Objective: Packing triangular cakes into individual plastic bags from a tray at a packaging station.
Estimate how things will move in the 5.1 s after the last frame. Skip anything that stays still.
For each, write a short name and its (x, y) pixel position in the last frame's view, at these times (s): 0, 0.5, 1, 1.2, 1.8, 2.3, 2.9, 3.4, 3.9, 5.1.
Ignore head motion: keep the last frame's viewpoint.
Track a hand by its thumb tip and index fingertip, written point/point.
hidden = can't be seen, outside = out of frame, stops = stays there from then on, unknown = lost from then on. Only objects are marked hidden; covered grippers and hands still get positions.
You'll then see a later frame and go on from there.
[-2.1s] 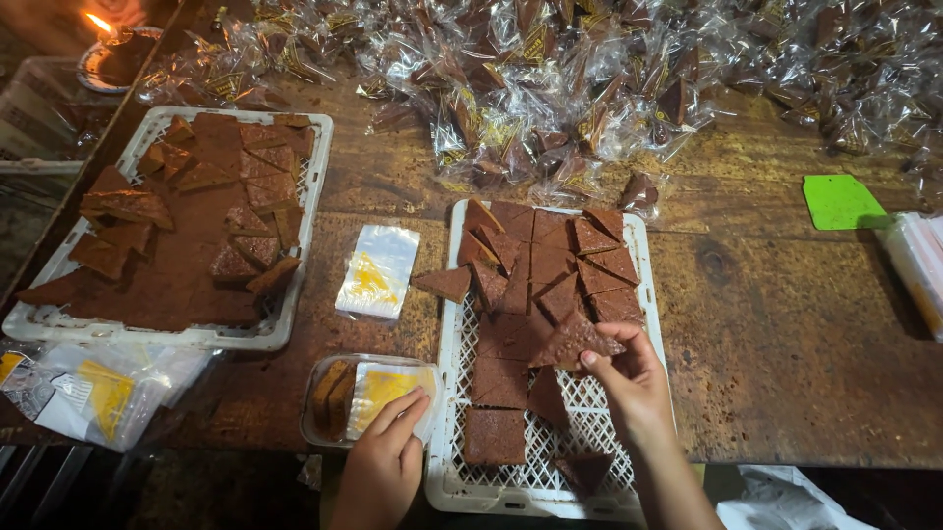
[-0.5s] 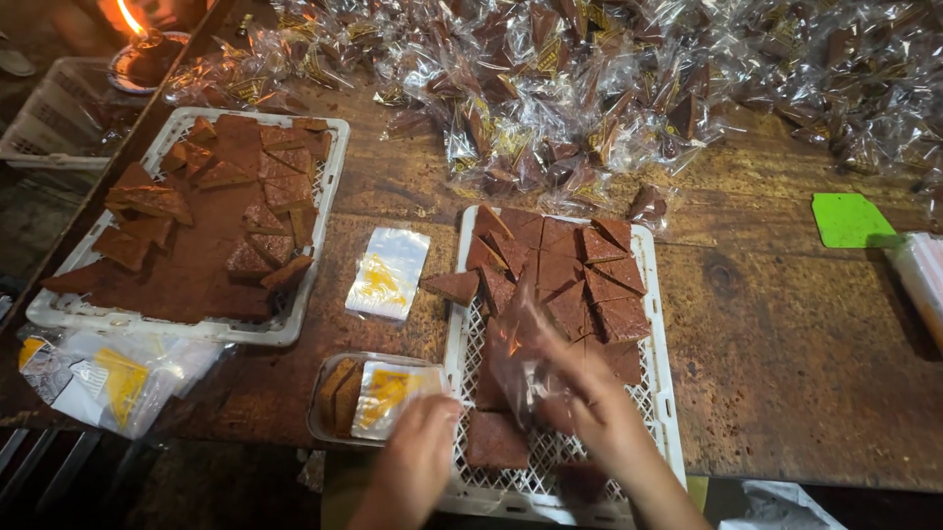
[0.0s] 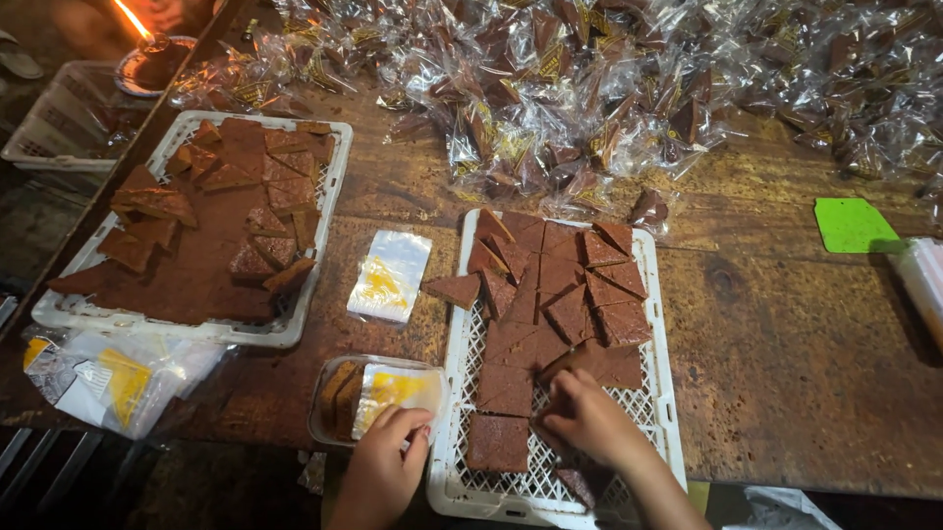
triangular brown cake: (554, 424) (498, 431) hidden hidden hidden hidden hidden hidden hidden hidden
triangular brown cake: (576, 483) (576, 483) (576, 483) (582, 485) (549, 447) (520, 424) hidden hidden hidden hidden
triangular brown cake: hidden hidden hidden hidden hidden hidden (517, 334) (510, 336) (501, 421) hidden
triangular brown cake: hidden hidden hidden hidden hidden hidden hidden (516, 387) (516, 387) (536, 274)
clear bag with yellow print: (398, 400) (420, 404) hidden hidden hidden hidden hidden hidden hidden hidden
clear bag with yellow print: hidden hidden hidden hidden hidden hidden (402, 400) (399, 396) (498, 431) hidden
clear bag with yellow print: hidden hidden hidden hidden hidden hidden hidden hidden (398, 404) (540, 295)
left hand: (423, 432)/(433, 416) (466, 463)/(492, 405) (425, 435)/(429, 433) (438, 428)/(432, 437) (433, 431)/(439, 417) (465, 451)/(486, 397) (435, 438)/(426, 444) (424, 433)/(443, 402) (475, 459)/(505, 435) (446, 438)/(454, 419)
right hand: (549, 423)/(544, 400) (503, 445)/(493, 425) (605, 459)/(588, 408) (602, 518)/(581, 459) (553, 485)/(548, 429) (544, 453)/(509, 419) (521, 338)/(521, 320) (528, 363)/(516, 345) (517, 421)/(484, 403) (563, 387)/(554, 342)

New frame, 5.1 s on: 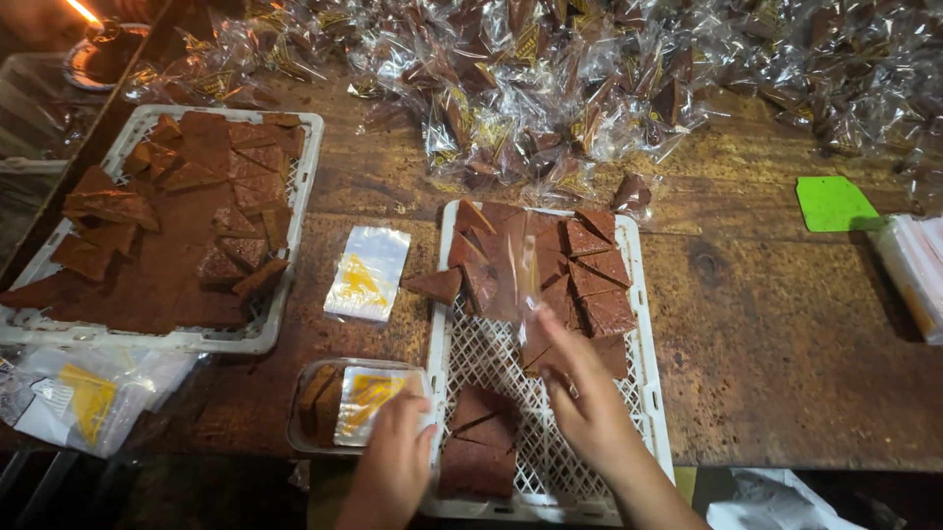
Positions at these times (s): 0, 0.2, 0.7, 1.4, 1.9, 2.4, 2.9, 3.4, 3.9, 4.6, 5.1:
triangular brown cake: (477, 406) (477, 406) (445, 428) hidden hidden hidden hidden hidden hidden hidden hidden
triangular brown cake: (492, 431) (492, 431) (492, 437) (493, 445) (454, 400) hidden hidden hidden hidden hidden hidden
triangular brown cake: (469, 458) (469, 458) (469, 458) (469, 458) (462, 457) (458, 457) (469, 419) (439, 455) (446, 435) hidden hidden
triangular brown cake: (489, 478) (489, 478) (489, 478) (489, 478) (489, 478) (489, 478) (489, 478) (489, 478) (489, 478) (489, 478) (499, 427)
clear bag with yellow print: hidden hidden hidden (381, 400) (439, 399) hidden hidden hidden hidden hidden hidden
clear bag with yellow print: hidden hidden hidden hidden (369, 405) (379, 402) (377, 402) (377, 406) (423, 418) hidden hidden
left hand: (430, 435)/(437, 416) (410, 438)/(408, 440) (422, 430)/(436, 386) (404, 432)/(413, 416) (463, 474)/(494, 427) (412, 434)/(409, 437) (429, 424)/(421, 426) (418, 447)/(439, 395) (459, 458)/(480, 417) (412, 447)/(409, 458) (413, 456)/(438, 413)
right hand: (546, 380)/(535, 336) (488, 401)/(491, 353) (474, 453)/(446, 429) (513, 459)/(481, 395) (473, 433)/(479, 404) (473, 457)/(471, 408) (514, 433)/(498, 413) (505, 469)/(472, 452) (474, 474)/(465, 463) (522, 390)/(512, 356) (518, 440)/(502, 417)

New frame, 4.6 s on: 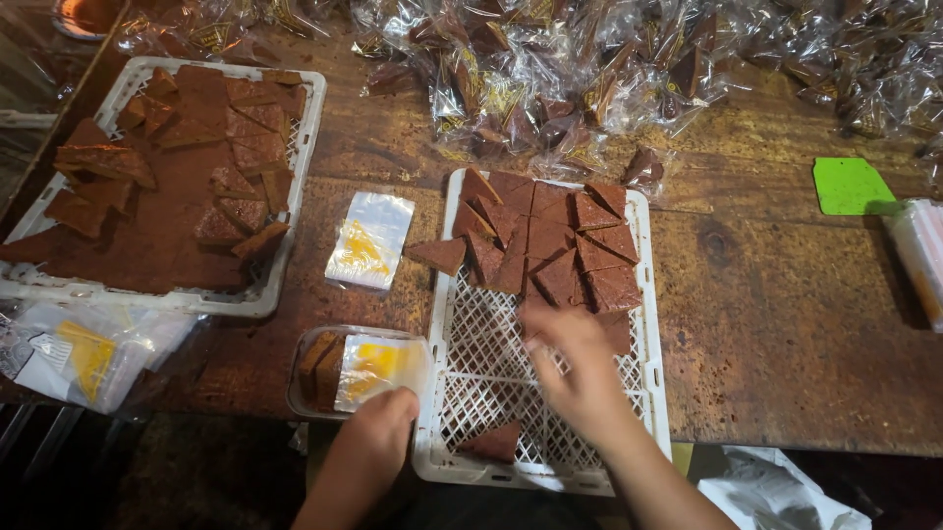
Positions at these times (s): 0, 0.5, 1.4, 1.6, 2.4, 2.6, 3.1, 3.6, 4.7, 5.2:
triangular brown cake: (494, 443) (507, 395) hidden hidden hidden hidden hidden hidden hidden hidden
triangular brown cake: (556, 278) (556, 278) (557, 275) (543, 284) (479, 411) (479, 411) (479, 411) (479, 411) (480, 381) hidden
triangular brown cake: (537, 314) (537, 314) (537, 314) (537, 316) (537, 323) (535, 332) (557, 364) (500, 411) hidden hidden
clear bag with yellow print: hidden hidden (380, 370) (381, 365) (386, 371) (387, 370) (388, 373) (496, 416) hidden hidden
clear bag with yellow print: hidden hidden hidden hidden hidden hidden hidden (379, 375) (480, 385) hidden
left hand: (412, 415)/(409, 426) (413, 424)/(439, 383) (409, 405)/(417, 391) (409, 402)/(408, 388) (427, 418)/(451, 371) (421, 423)/(448, 379) (433, 429)/(463, 388) (473, 456)/(505, 435) (474, 453)/(513, 431) (401, 401)/(409, 385)
right hand: (526, 362)/(517, 327) (520, 411)/(504, 388) (545, 283)/(555, 245) (546, 308)/(546, 285) (537, 356)/(535, 298) (530, 369)/(531, 320) (547, 375)/(548, 364) (513, 430)/(487, 404) (518, 414)/(480, 386) (522, 428)/(505, 369)

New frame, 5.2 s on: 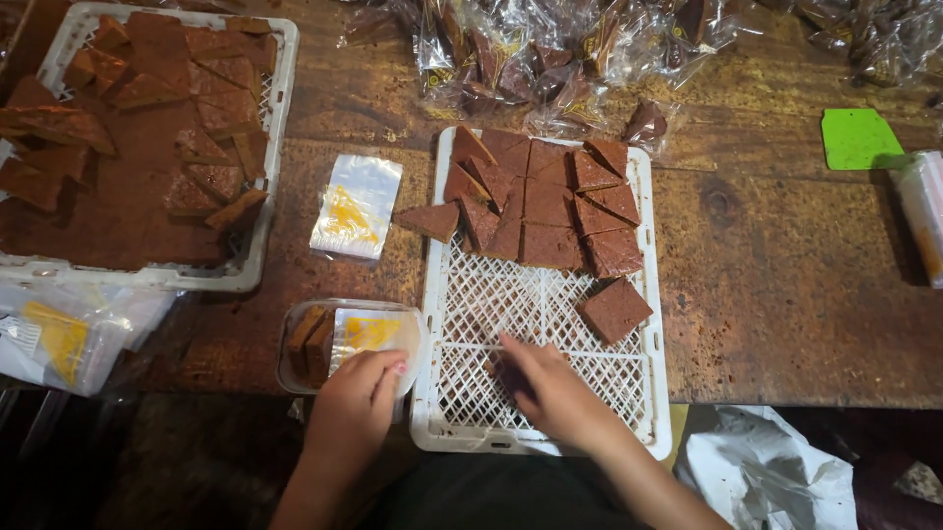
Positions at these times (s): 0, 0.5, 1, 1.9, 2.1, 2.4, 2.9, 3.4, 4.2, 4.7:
triangular brown cake: (516, 380) (505, 363) (455, 357) hidden hidden hidden hidden hidden hidden hidden
triangular brown cake: (604, 309) (604, 309) (604, 309) (562, 307) (566, 320) (497, 356) (515, 247) hidden hidden hidden
triangular brown cake: (628, 312) (628, 312) (628, 312) (628, 312) (628, 312) (628, 312) (592, 326) (562, 338) (469, 337) hidden
triangular brown cake: (494, 184) (494, 184) (494, 184) (494, 184) (494, 184) (494, 184) (494, 184) (494, 184) (494, 184) (517, 238)
clear bag with yellow print: (376, 339) (378, 340) (433, 346) hidden hidden hidden hidden hidden hidden hidden
clear bag with yellow print: hidden hidden (363, 348) (373, 340) (372, 340) (375, 345) (521, 285) hidden hidden hidden
clear bag with yellow print: hidden hidden hidden hidden hidden hidden (368, 343) (374, 338) (463, 343) hidden
left hand: (395, 373)/(402, 356) (411, 363)/(411, 367) (455, 418)/(488, 373) (401, 367)/(407, 369) (412, 375)/(428, 357) (424, 385)/(443, 331) (432, 381)/(436, 362) (406, 377)/(421, 356) (486, 425)/(519, 385) (397, 391)/(421, 370)
right hand: (519, 396)/(501, 337) (520, 378)/(508, 357) (484, 389)/(479, 364) (579, 326)/(588, 294) (541, 350)/(576, 308) (509, 383)/(511, 350) (575, 347)/(552, 301) (556, 366)/(556, 313) (478, 365)/(461, 330) (457, 227)/(495, 142)

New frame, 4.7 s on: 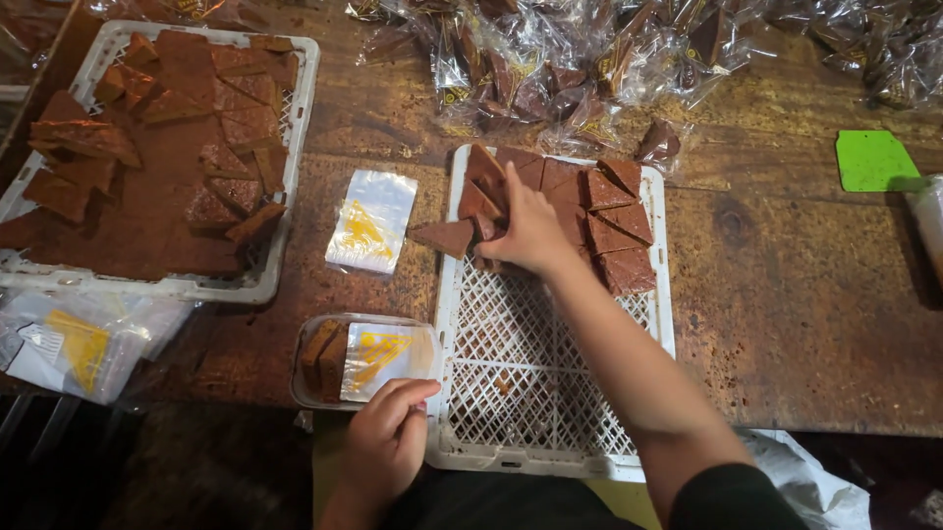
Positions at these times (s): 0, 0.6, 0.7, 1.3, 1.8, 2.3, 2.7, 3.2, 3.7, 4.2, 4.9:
triangular brown cake: (445, 237) (445, 237) (445, 237) (445, 237) (445, 237) (445, 237) (445, 237) (445, 237) (445, 237) (445, 237) (521, 315)
triangular brown cake: (488, 236) (565, 380) (565, 380) hidden hidden (522, 381) (482, 391) hidden hidden hidden hidden
triangular brown cake: (535, 266) (559, 324) (560, 334) (501, 365) (524, 382) hidden hidden hidden hidden hidden hidden
triangular brown cake: (476, 202) (523, 300) (524, 301) (524, 301) (524, 301) (524, 301) (524, 301) (541, 294) (457, 378) hidden hidden
clear bag with yellow print: (387, 358) (387, 353) (387, 356) (389, 355) (527, 385) hidden hidden hidden hidden hidden hidden
clear bag with yellow print: hidden hidden hidden hidden (389, 357) (389, 355) (427, 366) hidden hidden hidden hidden
left hand: (412, 409)/(435, 388) (418, 388)/(415, 390) (408, 389)/(415, 392) (406, 398)/(419, 371) (461, 408)/(466, 392) (416, 391)/(414, 387) (448, 416)/(484, 366) (421, 397)/(419, 401) (425, 384)/(449, 339) (422, 403)/(426, 394) (423, 395)/(451, 354)
right hand: (473, 247)/(512, 164) (553, 335)/(551, 306) (561, 347)/(564, 320) (526, 376)/(518, 360) (559, 384)/(519, 343) (524, 394)/(516, 377) (476, 401)/(482, 383) (533, 327)/(494, 301) (474, 393)/(450, 368) (478, 238)/(499, 207) (527, 363)/(527, 336)

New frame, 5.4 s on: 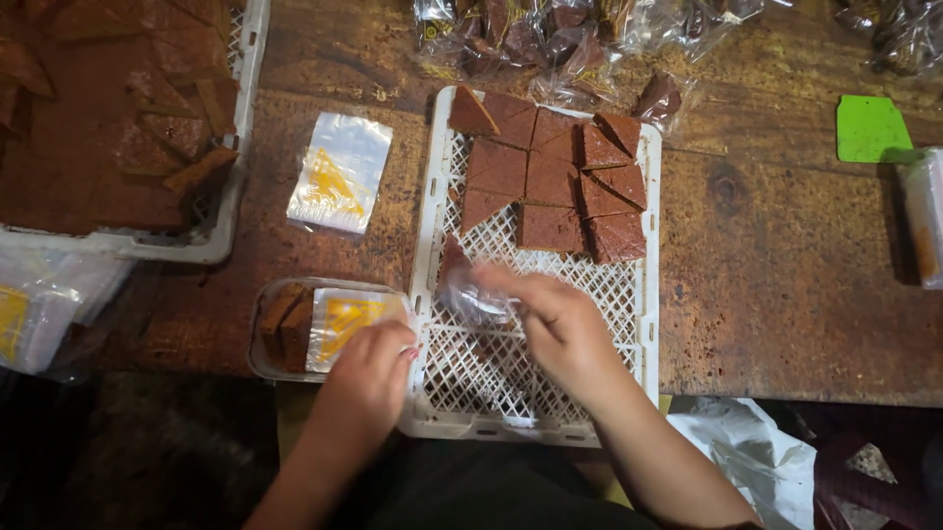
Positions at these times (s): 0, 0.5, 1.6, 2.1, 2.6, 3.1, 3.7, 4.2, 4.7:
triangular brown cake: (452, 262) (457, 302) hidden hidden hidden hidden hidden hidden hidden
triangular brown cake: (470, 113) (470, 113) (471, 109) (459, 153) (492, 353) (465, 328) hidden hidden hidden
triangular brown cake: hidden hidden hidden hidden (476, 281) (476, 281) (463, 301) (410, 349) (486, 160)
triangular brown cake: hidden hidden hidden (467, 247) (473, 403) stops
clear bag with yellow print: hidden hidden (357, 325) (355, 325) (354, 321) (418, 311) hidden hidden hidden
clear bag with yellow print: hidden hidden hidden hidden hidden (349, 333) (355, 333) (353, 331) (485, 195)
left hand: (415, 367)/(419, 346) (385, 364)/(387, 358) (394, 366)/(392, 368) (387, 357)/(394, 364) (390, 356)/(404, 313) (472, 389)/(485, 350) (400, 368)/(398, 371) (368, 356)/(393, 309) (396, 365)/(406, 338)
right hand: (520, 312)/(484, 279) (452, 304)/(452, 268) (454, 141)/(461, 95) (450, 174)/(454, 125) (488, 366)/(473, 348) (455, 379)/(456, 304) (487, 303)/(454, 276) (461, 360)/(418, 346) (524, 307)/(479, 275)

